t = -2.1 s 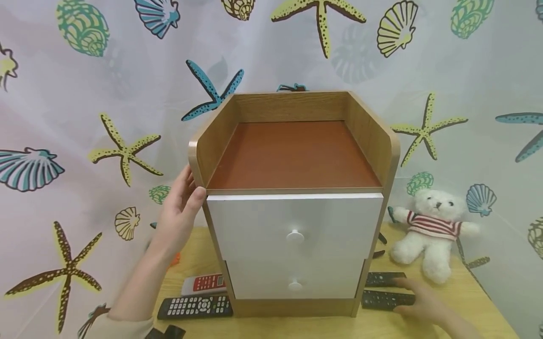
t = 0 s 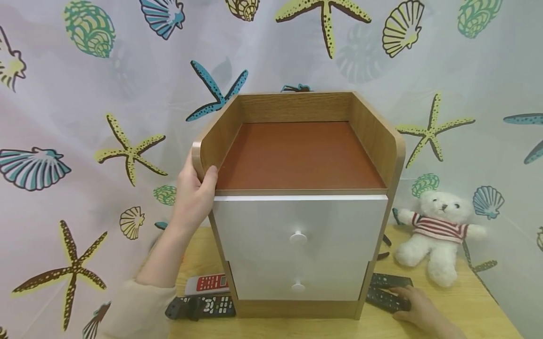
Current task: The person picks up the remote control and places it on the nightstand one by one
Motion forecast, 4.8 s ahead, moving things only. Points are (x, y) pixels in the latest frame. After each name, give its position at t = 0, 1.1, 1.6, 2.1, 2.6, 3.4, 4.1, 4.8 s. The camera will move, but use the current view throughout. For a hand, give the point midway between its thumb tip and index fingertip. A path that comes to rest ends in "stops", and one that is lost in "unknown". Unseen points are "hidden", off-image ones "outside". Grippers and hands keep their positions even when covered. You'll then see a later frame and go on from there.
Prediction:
black remote control with number buttons: (392, 301) (394, 296) (398, 290) (402, 289) (409, 289) (410, 294) (366, 273) (319, 187)
right hand: (364, 290) (366, 285) (372, 283) (375, 280) (383, 281) (381, 283) (344, 264) (299, 188)

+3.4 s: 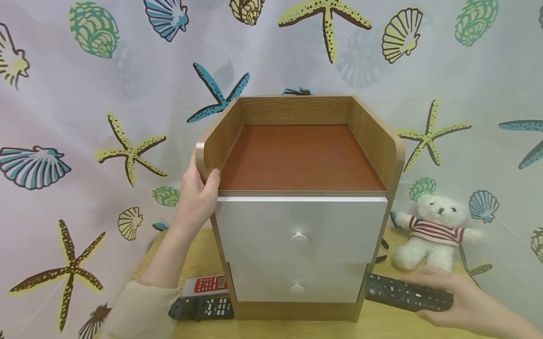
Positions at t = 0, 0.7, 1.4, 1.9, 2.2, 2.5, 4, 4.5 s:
black remote control with number buttons: (409, 296) (367, 273) (322, 187) (305, 161) (299, 154) (296, 159) (304, 154) (303, 148)
right hand: (380, 285) (344, 265) (301, 189) (283, 166) (276, 161) (272, 163) (280, 154) (283, 147)

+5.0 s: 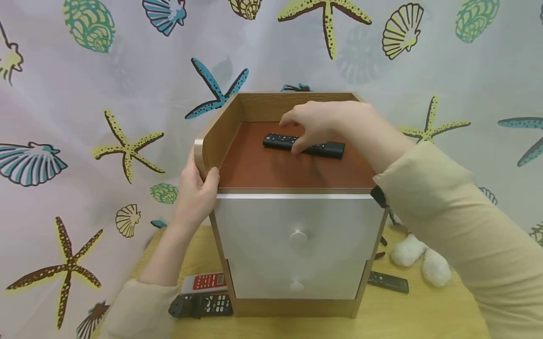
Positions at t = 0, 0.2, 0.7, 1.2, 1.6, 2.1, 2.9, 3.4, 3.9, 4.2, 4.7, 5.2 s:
right hand: (272, 142) (281, 138) (324, 148) (394, 180) (386, 221) (373, 245) (359, 262) (352, 264) stops

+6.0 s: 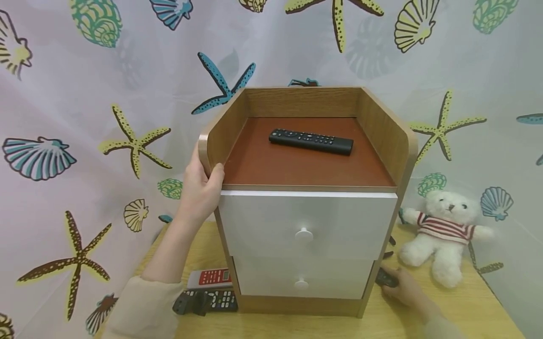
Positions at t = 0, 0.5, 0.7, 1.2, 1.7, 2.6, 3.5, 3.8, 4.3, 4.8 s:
black remote control with a green button: (385, 277) (391, 273) (395, 274) (402, 272) (410, 271) (449, 267) (398, 232) (365, 198) (315, 155) (302, 154)
right hand: (357, 266) (366, 266) (369, 265) (375, 264) (381, 262) (412, 259) (367, 229) (336, 198) (293, 160) (277, 156)

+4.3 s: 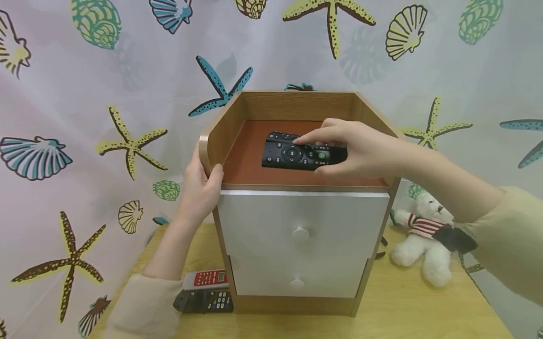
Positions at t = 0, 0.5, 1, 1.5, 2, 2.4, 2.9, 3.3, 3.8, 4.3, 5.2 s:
black remote control with a green button: (311, 156) (298, 156) (300, 156) (300, 153) (301, 148) stops
left hand: (210, 152) (211, 151) (211, 152) (210, 152) (210, 150) (210, 151) (209, 151) (210, 151) (210, 150) (210, 152) (195, 159)
right hand: (290, 161) (274, 157) (274, 157) (274, 154) (279, 149) (280, 148) (285, 142) (339, 123) (376, 144) (358, 154) (358, 160)

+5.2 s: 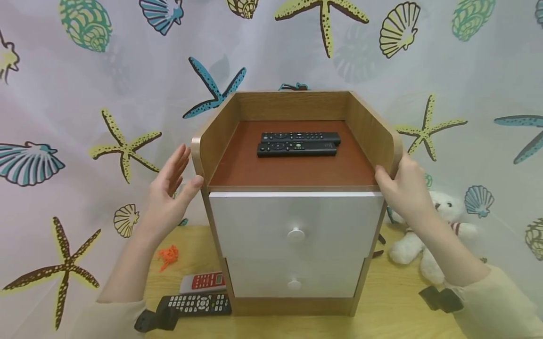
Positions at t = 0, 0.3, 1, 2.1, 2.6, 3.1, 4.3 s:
black remote control with white and colored buttons: (194, 304) (194, 304) (194, 304) (195, 302) (194, 304) (194, 305) (173, 298)
left hand: (188, 162) (175, 188) (182, 260) (202, 289) (202, 290) (201, 289) (180, 283)

